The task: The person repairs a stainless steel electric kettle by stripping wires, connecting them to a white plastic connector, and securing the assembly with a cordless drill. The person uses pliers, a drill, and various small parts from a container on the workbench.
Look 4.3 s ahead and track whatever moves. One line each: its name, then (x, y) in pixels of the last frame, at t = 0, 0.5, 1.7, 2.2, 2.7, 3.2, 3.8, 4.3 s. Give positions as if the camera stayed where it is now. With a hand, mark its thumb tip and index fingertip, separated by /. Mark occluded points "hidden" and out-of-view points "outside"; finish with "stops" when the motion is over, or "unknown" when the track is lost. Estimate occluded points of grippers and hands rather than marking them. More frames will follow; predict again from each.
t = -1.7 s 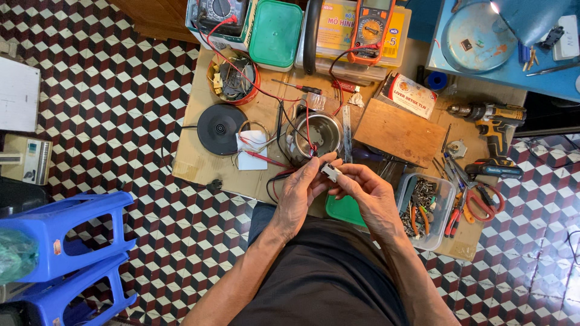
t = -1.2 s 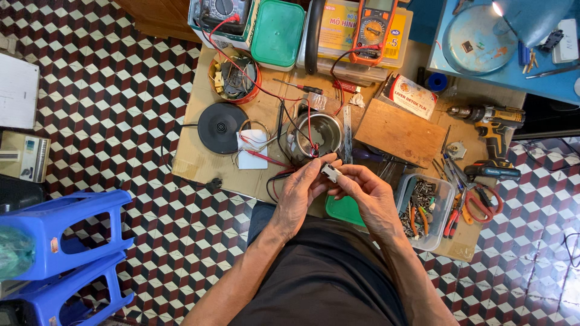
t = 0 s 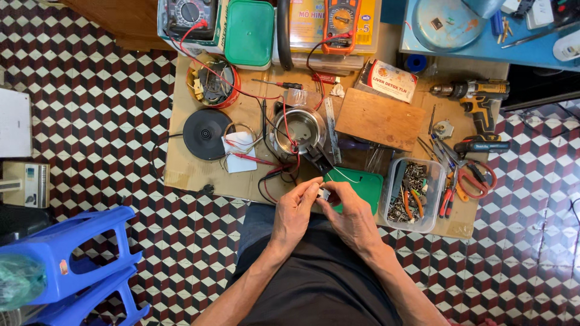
small white plastic connector: (324, 193) hidden (328, 166) (325, 181) (325, 187) (322, 186) (319, 193) (330, 192)
left hand: (315, 187)/(320, 180) (330, 208)/(329, 210) (320, 160)/(328, 158) (323, 176)/(330, 173) (343, 191)/(343, 187) (339, 190)/(339, 187) (336, 193)/(332, 194) (343, 185)/(340, 185)
right hand: (320, 202)/(326, 185) (391, 217)/(393, 211) (357, 198)/(367, 183) (351, 187)/(352, 181) (349, 189)/(350, 183) (343, 193)/(344, 185) (430, 209)/(430, 208) (390, 147)/(414, 103)

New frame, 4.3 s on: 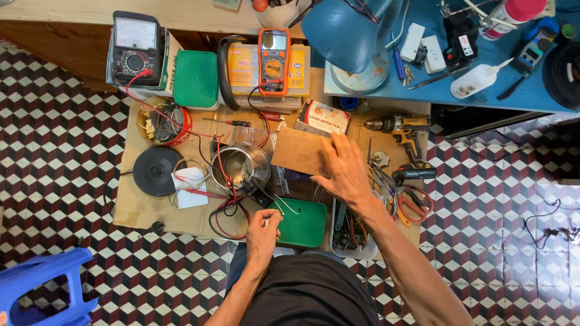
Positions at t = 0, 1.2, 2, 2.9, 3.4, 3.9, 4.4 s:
small white plastic connector: (266, 222) (264, 228) (277, 223) stops
rectangular wooden board: (303, 151) (350, 214) stops
red and black needle-nose pliers: hidden (392, 216) (384, 225) (306, 242) (304, 244) stops
left hand: (277, 214)/(277, 215) (279, 222)/(280, 217) (293, 217)/(291, 213) stops
right hand: (315, 178)/(325, 138) (380, 218)/(392, 217) (379, 228)/(371, 219) (307, 241)/(300, 248) (305, 240)/(300, 252) (302, 237)/(304, 258) (302, 237)/(304, 258)

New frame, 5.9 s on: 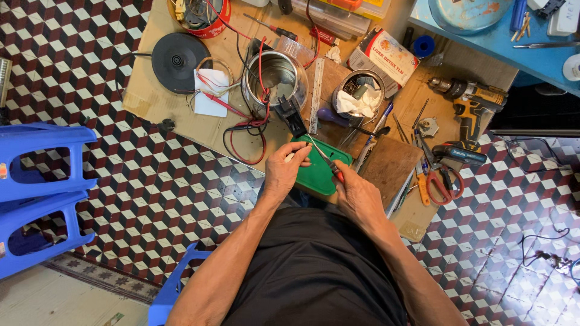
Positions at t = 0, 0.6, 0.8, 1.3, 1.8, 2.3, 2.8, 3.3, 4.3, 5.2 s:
red and black needle-nose pliers: (333, 168) (333, 161) (335, 161) (341, 161) stops
right hand: (336, 180)/(336, 162) (340, 171)/(335, 150) (341, 168)/(335, 148) (344, 170)/(351, 160) (344, 165)/(356, 162) (345, 165)/(354, 161) (345, 166)/(354, 162) stops

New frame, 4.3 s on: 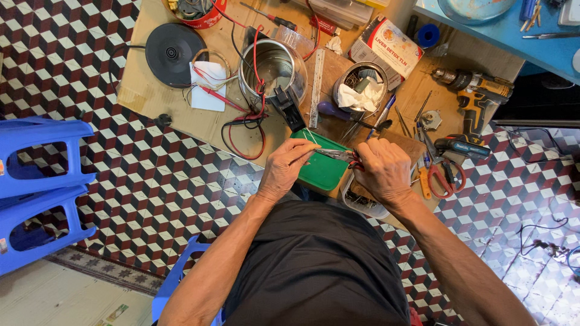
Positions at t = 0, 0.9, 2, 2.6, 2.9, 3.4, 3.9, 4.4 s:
red and black needle-nose pliers: (348, 158) (348, 157) (358, 143) (341, 174) (335, 174) stops
left hand: (309, 155)/(316, 145) (311, 155)/(315, 147) (335, 152)/(334, 145) (320, 146)/(323, 134) stops
right hand: (357, 159)/(366, 159) (355, 163)/(364, 157) (343, 144)/(342, 149) (335, 182)/(327, 187) (331, 179)/(321, 189) (333, 181)/(322, 192) (330, 180)/(326, 194) (326, 177)/(324, 195)

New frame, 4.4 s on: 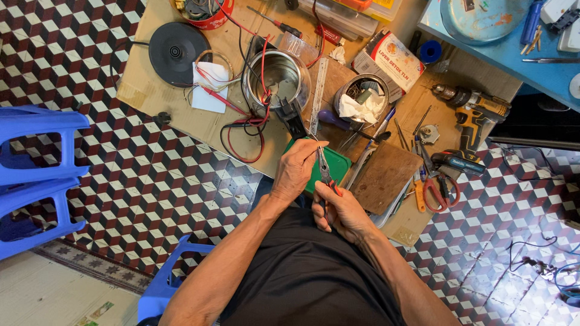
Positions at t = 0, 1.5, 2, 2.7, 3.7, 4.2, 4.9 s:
red and black needle-nose pliers: (327, 180) (328, 180) (330, 181) (331, 185) (331, 184) (331, 184) (390, 185)
right hand: (321, 182)/(319, 200) (321, 183)/(320, 201) (327, 183)/(322, 200) (330, 183)/(310, 194) (326, 184)/(322, 204) (324, 185)/(322, 205) (383, 190)/(396, 193)

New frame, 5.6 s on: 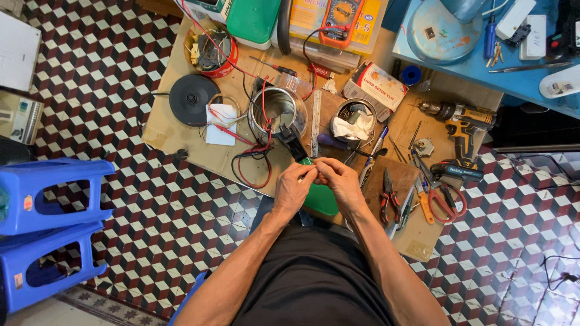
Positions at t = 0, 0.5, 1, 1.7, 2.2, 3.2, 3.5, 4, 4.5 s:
stainless steel electric kettle: (277, 114) (277, 114) (266, 110) (295, 123) (278, 111) (304, 126) (299, 123) (298, 125) (296, 127)
left hand: (315, 170)/(314, 167) (281, 163)/(284, 163) (264, 143)/(247, 137) (235, 110)/(224, 97) (262, 143)/(262, 134) (272, 139)/(278, 131) (272, 138)/(281, 147) (274, 145)/(279, 156) (275, 146)/(279, 157)
right hand: (320, 162)/(314, 160) (318, 171)/(316, 157) (288, 150)/(298, 134) (327, 136)/(351, 145) (298, 109)/(318, 119) (341, 111)/(347, 103) (329, 147)/(330, 134) (325, 119)/(317, 114) (309, 126)/(310, 130)

